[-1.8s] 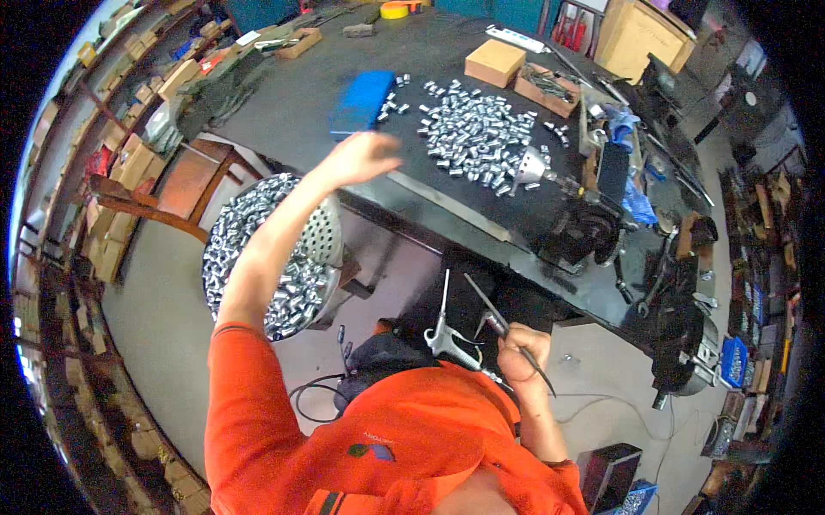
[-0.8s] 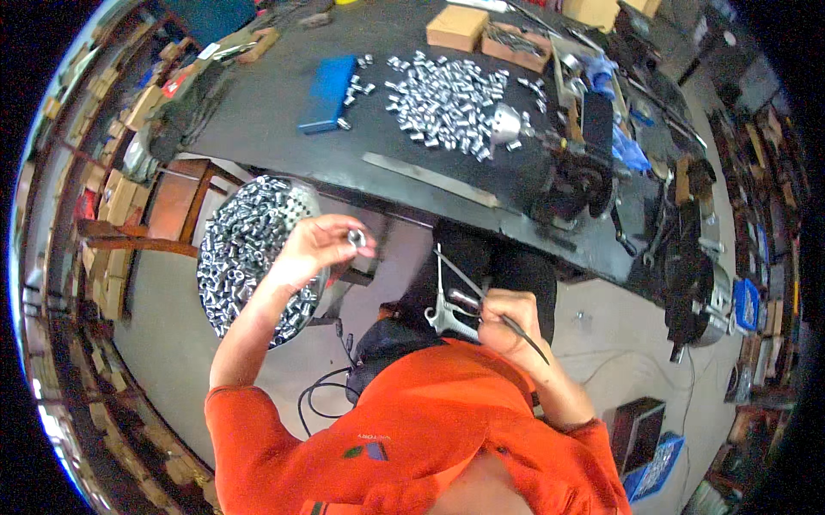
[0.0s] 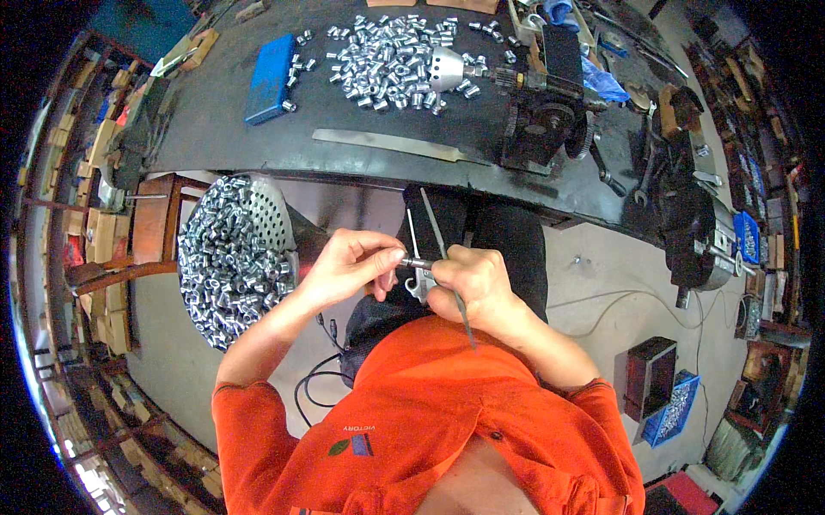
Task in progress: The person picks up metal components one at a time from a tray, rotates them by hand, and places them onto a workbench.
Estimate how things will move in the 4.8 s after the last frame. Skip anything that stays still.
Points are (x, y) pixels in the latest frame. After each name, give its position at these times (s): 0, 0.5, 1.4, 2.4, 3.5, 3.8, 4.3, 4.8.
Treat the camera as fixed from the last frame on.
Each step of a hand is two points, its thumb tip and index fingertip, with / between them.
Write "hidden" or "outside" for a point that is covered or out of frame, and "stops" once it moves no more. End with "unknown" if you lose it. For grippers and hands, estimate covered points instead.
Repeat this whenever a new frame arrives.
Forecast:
thin metal hand file: (447, 264) (464, 296) (494, 265) (490, 267) (456, 269) (454, 274) (464, 274) (458, 302)
cylindrical metal plug gauge: (418, 263) (432, 305) (470, 263) (471, 261) (420, 262) (420, 265) (428, 264) (420, 307)
small silver metal sleeve: (394, 259) (365, 230) (410, 89) hidden hidden hidden hidden hidden
small silver metal sleeve: hidden hidden hidden (248, 208) (393, 256) (400, 256) (399, 251) (375, 234)
left hand: (399, 263)/(405, 257) (367, 238)/(368, 219) (416, 95)/(411, 78) (250, 211)/(248, 209) (387, 242)/(393, 247) (400, 267)/(398, 250) (402, 266)/(406, 245) (376, 242)/(377, 226)
right hand: (437, 291)/(449, 283) (460, 337)/(489, 318) (487, 289)/(506, 291) (489, 289)/(503, 286) (445, 298)/(459, 289) (442, 298)/(451, 291) (451, 297)/(461, 289) (449, 341)/(477, 323)

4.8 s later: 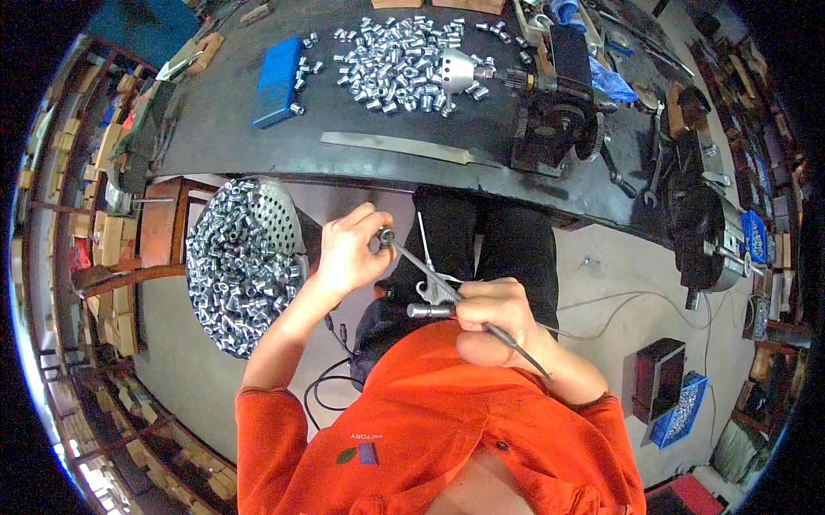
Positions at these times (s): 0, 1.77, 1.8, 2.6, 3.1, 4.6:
thin metal hand file: (469, 305) (492, 280) (488, 282) (450, 282) (454, 275) (494, 268)
cylindrical metal plug gauge: (431, 310) (466, 275) (462, 277) (411, 275) (422, 267) (472, 268)
small silver metal sleeve: hidden hidden hidden (379, 268) (402, 260) (346, 65)
left hand: (386, 245)/(386, 228) (257, 228)/(257, 224) (257, 228)/(257, 222) (382, 281)/(386, 260) (408, 280)/(412, 258) (360, 72)/(354, 49)
right hand: (461, 345)/(489, 327) (486, 301)/(503, 298) (484, 302)/(501, 299) (437, 306)/(451, 296) (442, 300)/(453, 290) (490, 290)/(505, 293)

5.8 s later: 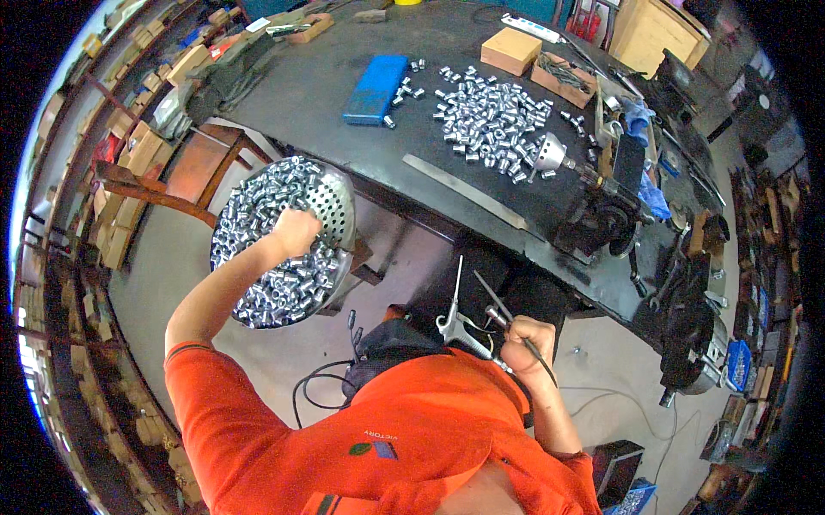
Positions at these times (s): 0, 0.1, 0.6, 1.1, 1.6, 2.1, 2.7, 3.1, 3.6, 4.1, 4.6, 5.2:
thin metal hand file: (517, 326) (514, 327) (513, 327) (506, 325) (510, 309) (510, 311) (525, 323) (512, 332) (549, 315) (529, 322) (531, 326) (505, 322)
cylindrical metal plug gauge: (498, 317) (494, 316) (492, 315) (480, 315) (484, 293) (489, 296) (499, 310) (479, 321) (530, 301) (514, 310) (514, 315) (478, 311)
small silver metal sleeve: hidden hidden (333, 209) (450, 237) (458, 276) (473, 281) (446, 254) (447, 261) (489, 177) hidden hidden hidden
left hand: (306, 239)/(308, 233) (307, 236)/(311, 228) (335, 226)/(337, 207) (446, 256)/(468, 224) (452, 286)/(456, 265) (473, 296)/(478, 279) (449, 261)/(457, 247) (443, 268)/(455, 251) (487, 186)/(488, 173) (326, 204)/(328, 192) (306, 229)/(306, 225) (435, 273)/(447, 279)
right hand: (507, 344)/(520, 345) (504, 344)/(519, 345) (504, 343)/(519, 343) (491, 347)/(514, 344) (490, 328)/(506, 326) (494, 326)/(507, 327) (508, 341)/(527, 340) (491, 354)/(513, 351) (536, 328)/(548, 334) (521, 336)/(532, 339) (521, 340)/(533, 343) (481, 345)/(508, 341)

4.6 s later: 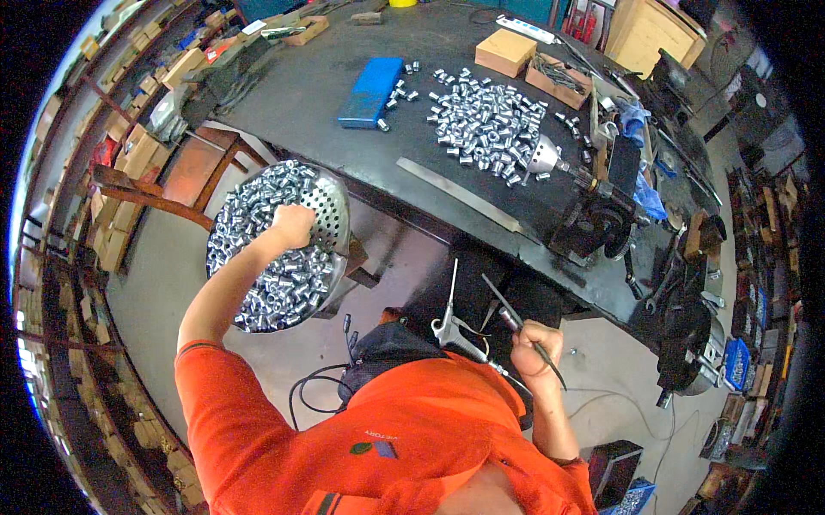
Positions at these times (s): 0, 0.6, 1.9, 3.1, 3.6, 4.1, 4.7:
thin metal hand file: (526, 330) (500, 327) (492, 325) (517, 323) (504, 326) (511, 328) (501, 329)
cylindrical metal plug gauge: (509, 319) (473, 316) (467, 308) (494, 312) (485, 318) (493, 318) (477, 319)
small silver metal sleeve: hidden (432, 294) (446, 290) (487, 115) hidden hidden hidden
left hand: (302, 232)/(303, 228) (429, 277)/(442, 283) (447, 303)/(454, 290) (490, 131)/(491, 113) (306, 214)/(314, 203) (302, 235)/(297, 230) (375, 232)/(386, 228)
right hand: (516, 344)/(528, 347) (475, 349)/(503, 345) (476, 342)/(489, 337) (503, 339)/(520, 344) (496, 343)/(510, 344) (503, 344)/(517, 346) (489, 350)/(508, 347)

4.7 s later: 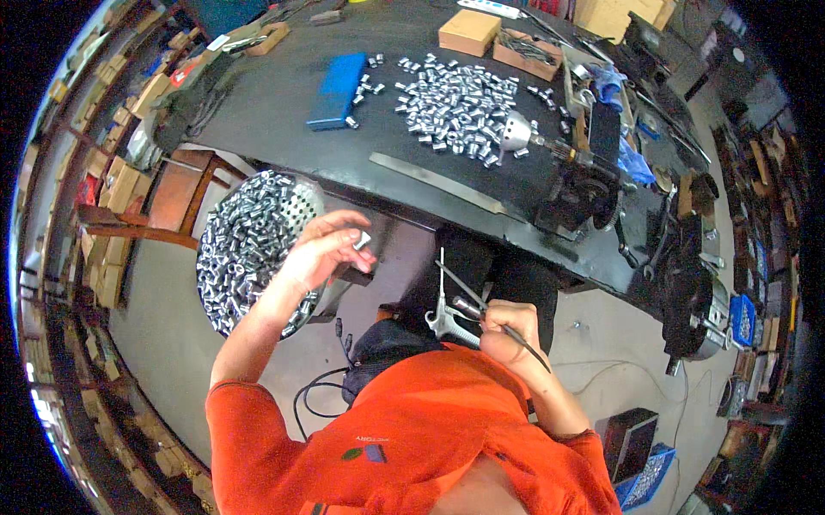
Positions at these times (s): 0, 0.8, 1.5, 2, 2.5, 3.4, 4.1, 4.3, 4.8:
thin metal hand file: (494, 315) (481, 304) (480, 305) (481, 330) (499, 304) (490, 314) (480, 317) (480, 315) (474, 310)
cylindrical metal plug gauge: (468, 308) (448, 287) (453, 293) (446, 325) (473, 301) (467, 306) (448, 309) (445, 303) (448, 300)
small silver metal sleeve: (361, 239) (419, 270) (431, 279) (410, 263) (440, 229) hidden hidden hidden hidden
small silver metal sleeve: hidden hidden hidden hidden hidden hidden (388, 277) (414, 289) (428, 289)
left hand: (353, 232)/(364, 227) (410, 258)/(426, 268) (432, 292)/(439, 279) (409, 273)/(414, 256) (437, 236)/(443, 219) (283, 223)/(279, 215) (380, 263)/(396, 272) (408, 268)/(422, 293) (431, 299)/(436, 286)
right hand: (484, 338)/(503, 332) (466, 321)/(482, 317) (466, 324)/(480, 319) (467, 357)/(492, 347) (486, 330)/(505, 329) (479, 333)/(498, 330) (466, 341)/(487, 334) (468, 336)/(485, 331) (459, 332)/(468, 325)

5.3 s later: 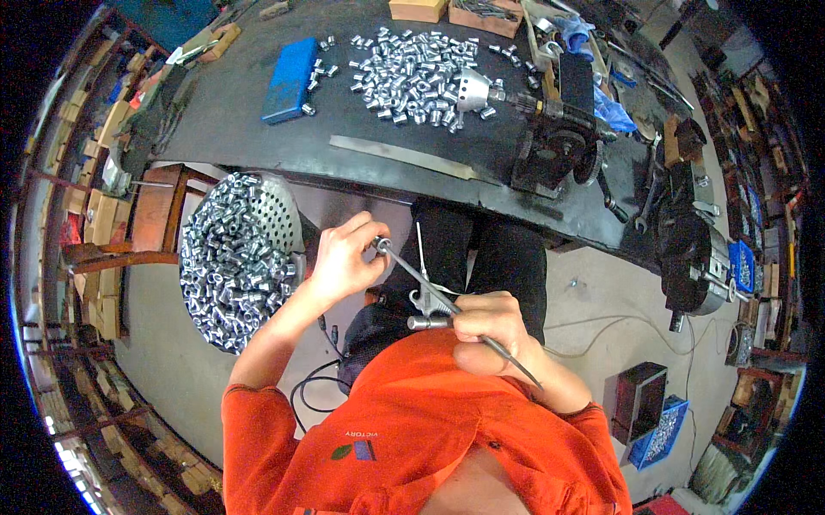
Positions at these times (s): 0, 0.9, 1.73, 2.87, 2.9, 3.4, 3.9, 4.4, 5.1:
thin metal hand file: (463, 315) (497, 284) (488, 285) (471, 289) (469, 286) (459, 284) (468, 282) (470, 305) (507, 283)
cylindrical metal plug gauge: (429, 322) (469, 278) (463, 281) (436, 282) (433, 280) (432, 276) (437, 271) (434, 304) (482, 278)
small silver metal sleeve: (380, 245) (428, 78) hidden hidden hidden hidden hidden hidden hidden
small silver metal sleeve: hidden hidden hidden (392, 270) (395, 266) (412, 266) (408, 254) (391, 242) (429, 149)
left hand: (381, 253)/(383, 237) (426, 89)/(426, 68) (257, 243)/(258, 242) (391, 244)/(401, 261) (396, 244)/(406, 264) (415, 265)/(407, 259) (415, 267)/(418, 256) (391, 249)/(395, 229) (427, 157)/(430, 143)
right hand: (453, 356)/(483, 336) (483, 302)/(501, 303) (482, 306)/(495, 305) (452, 319)/(477, 307) (451, 318)/(476, 306) (447, 305)/(455, 300) (454, 305)/(470, 300) (456, 335)/(483, 324) (501, 299)/(514, 305)

